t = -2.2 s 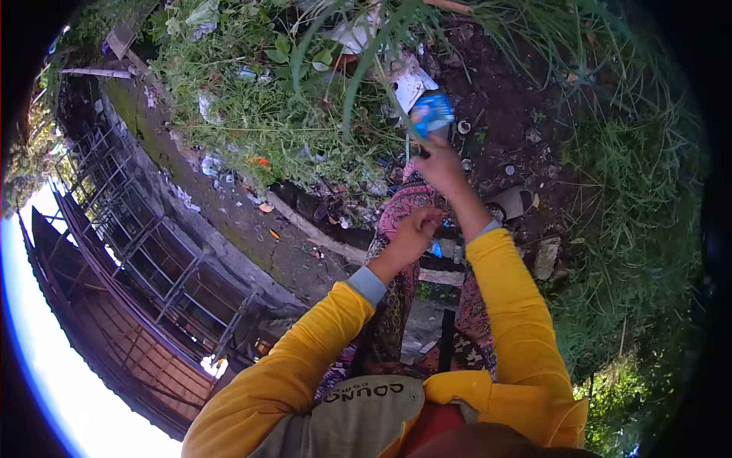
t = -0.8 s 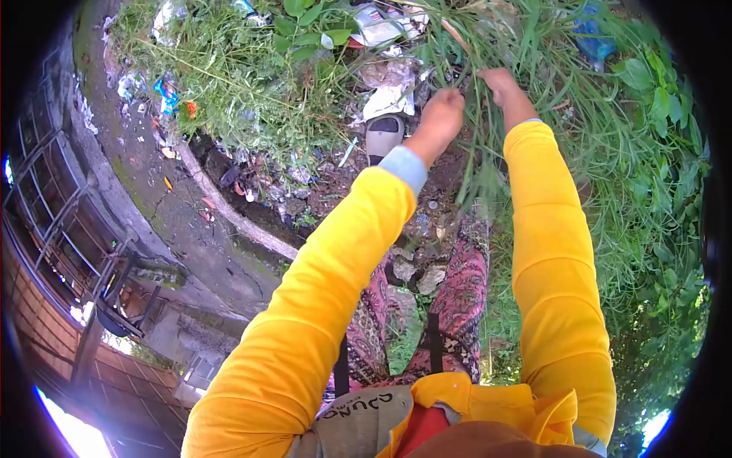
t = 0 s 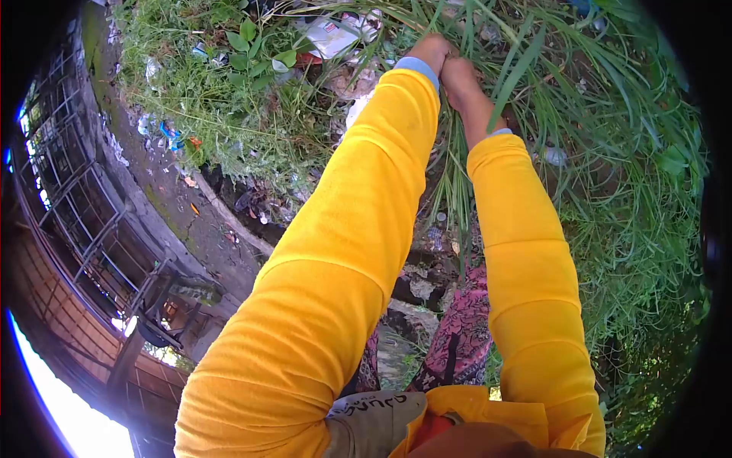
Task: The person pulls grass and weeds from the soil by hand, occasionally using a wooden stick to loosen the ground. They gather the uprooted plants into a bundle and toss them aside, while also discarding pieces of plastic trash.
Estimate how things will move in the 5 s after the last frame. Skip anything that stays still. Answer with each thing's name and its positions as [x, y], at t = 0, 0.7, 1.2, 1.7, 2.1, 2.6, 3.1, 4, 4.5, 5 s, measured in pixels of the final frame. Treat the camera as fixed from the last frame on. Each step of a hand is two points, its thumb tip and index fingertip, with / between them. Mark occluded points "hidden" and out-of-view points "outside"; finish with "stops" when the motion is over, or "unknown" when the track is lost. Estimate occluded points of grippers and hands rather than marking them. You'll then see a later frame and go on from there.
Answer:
bunch of long green grass: [451, 74] [440, 80] [437, 85] [436, 89] [440, 79] [414, 47] [419, 57] [442, 58] [468, 82] [452, 62]
left hand: [444, 43]/[450, 50] [439, 42]/[449, 42] [441, 51]/[447, 51] [436, 57]/[440, 58] [451, 61]/[451, 64] [427, 60]/[430, 72] [420, 70]/[428, 80] [442, 64]/[448, 74] [455, 50]/[467, 58] [460, 76]/[454, 79]
right hand: [445, 54]/[436, 57] [436, 52]/[424, 51] [428, 67]/[419, 68] [427, 78]/[420, 79] [435, 63]/[422, 65] outside outside [495, 47]/[506, 41] [445, 34]/[438, 41] [439, 31]/[438, 37]

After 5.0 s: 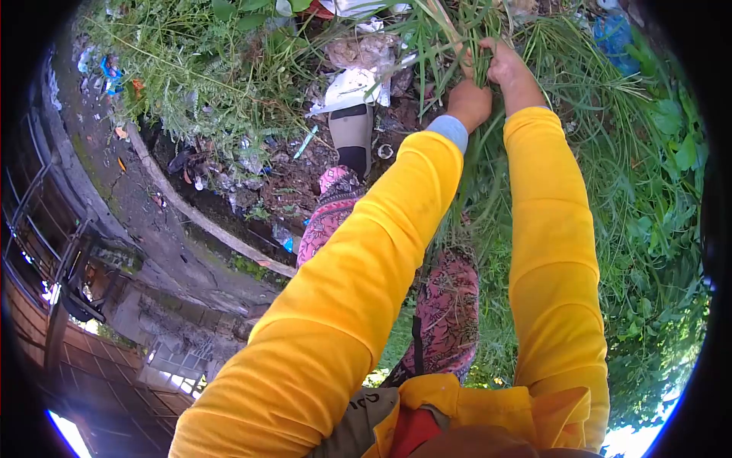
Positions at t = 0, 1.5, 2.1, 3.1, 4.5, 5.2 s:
left hand: [486, 91]/[474, 89] [485, 103]/[462, 81] outside [490, 35]/[487, 18] [459, 33]/[453, 34] outside
right hand: [477, 36]/[472, 40] [478, 22]/[489, 30] [475, 32]/[496, 30] [477, 22]/[469, 20] [468, 9]/[462, 10] [498, 30]/[472, 28]

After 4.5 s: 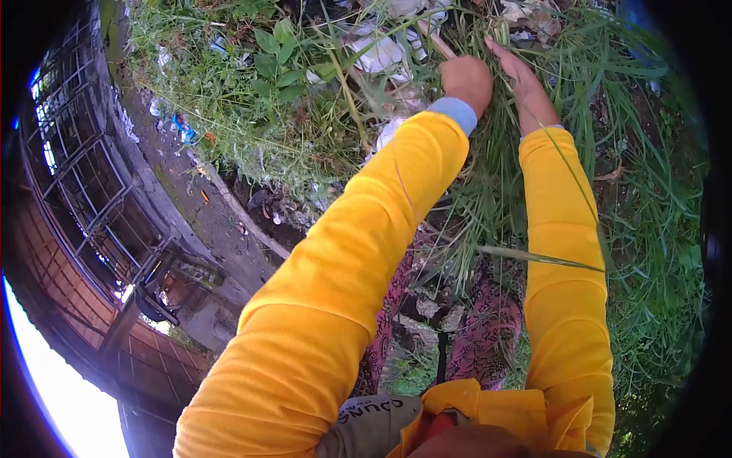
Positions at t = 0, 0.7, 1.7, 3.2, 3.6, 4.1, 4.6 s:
bunch of long green grass: [498, 97] [507, 99] [504, 85] [490, 58] [484, 55] [486, 52] [477, 55]
left hand: [477, 74]/[474, 74] [471, 15]/[469, 10] [491, 42]/[483, 36] [493, 77]/[486, 60] [490, 81]/[482, 66] [488, 79]/[485, 74] [477, 76]/[473, 70]
right hand: [486, 42]/[485, 40] [511, 62]/[493, 62] [501, 65]/[491, 70] [482, 34]/[484, 36] [486, 27]/[484, 30] [480, 29]/[481, 32] [481, 31]/[483, 36]

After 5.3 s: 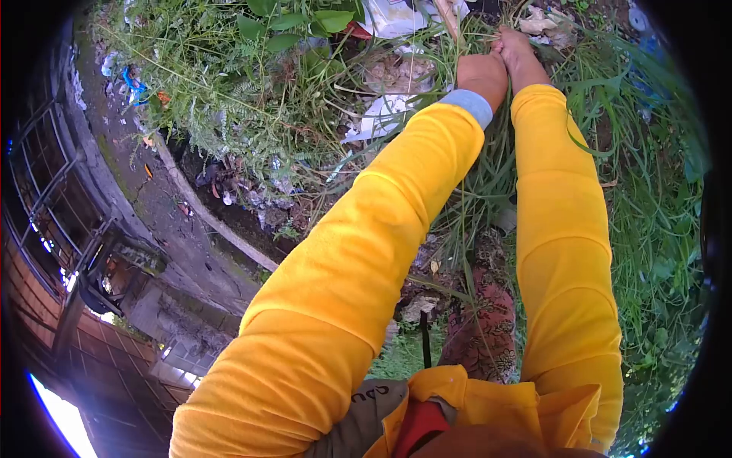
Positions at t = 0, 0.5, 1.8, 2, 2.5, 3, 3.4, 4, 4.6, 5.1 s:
bunch of long green grass: [499, 63] [500, 68] [532, 244] [600, 294] hidden hidden hidden hidden hidden hidden
bunch of long grass with seed heads: hidden hidden [659, 319] [659, 319] [659, 319] [659, 319] [659, 319] [506, 71] [511, 69] [514, 72]
left hand: [497, 69]/[491, 64] [499, 81]/[493, 76] [501, 284]/[490, 263] [529, 363]/[545, 324] [460, 444]/[483, 427] [458, 356]/[469, 292] [558, 86]/[566, 73] [520, 107]/[499, 108] [517, 78]/[517, 97] [523, 88]/[520, 104]
right hand: [501, 24]/[500, 30] [498, 26]/[495, 33] [540, 233]/[529, 225] [569, 317]/[562, 290] unknown

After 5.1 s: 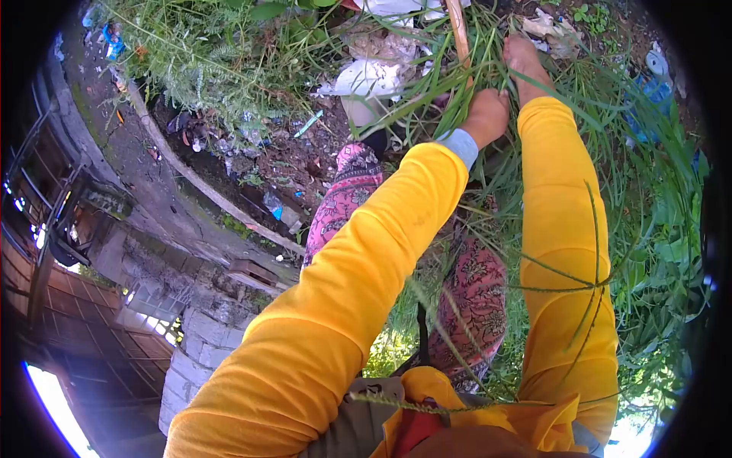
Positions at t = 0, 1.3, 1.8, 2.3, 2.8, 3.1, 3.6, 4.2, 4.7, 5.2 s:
bunch of long grass with seed heads: [499, 80] [496, 177] [546, 113] [540, 104] [515, 90] [515, 95] [513, 91] [497, 83] [494, 83] [501, 77]
left hand: [505, 92]/[499, 105] [480, 213]/[468, 219] [539, 49]/[529, 46] [489, 26]/[479, 19] [489, 39]/[485, 34] [513, 60]/[502, 57] [504, 83]/[498, 84] [498, 82]/[493, 79] [494, 83]/[488, 82] [495, 91]/[489, 87]
right hand: [501, 32]/[502, 38] [516, 125]/[501, 132] [543, 61]/[549, 60] [537, 72]/[535, 79] [520, 63]/[513, 67] [509, 74]/[504, 70] [505, 39]/[498, 42] [502, 37]/[498, 42] [495, 42]/[495, 44] [507, 39]/[501, 41]

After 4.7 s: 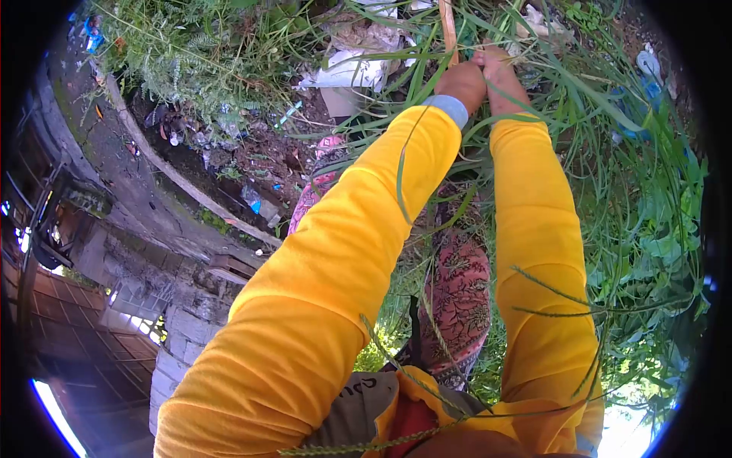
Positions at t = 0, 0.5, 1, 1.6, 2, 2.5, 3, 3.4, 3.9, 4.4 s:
left hand: [480, 75]/[474, 73] [481, 82]/[474, 79] [483, 87]/[474, 70] [488, 84]/[475, 85] [489, 80]/[479, 80] [484, 87]/[474, 88] [487, 87]/[478, 90] [488, 95]/[475, 98] [482, 95]/[469, 94] [475, 94]/[463, 96]
right hand: [482, 34]/[482, 36] [495, 32]/[489, 33] [501, 23]/[499, 34] [496, 27]/[494, 32] [498, 28]/[495, 34] [491, 29]/[492, 34] [489, 33]/[488, 35] [490, 39]/[493, 45] [493, 37]/[494, 44] [491, 41]/[486, 45]

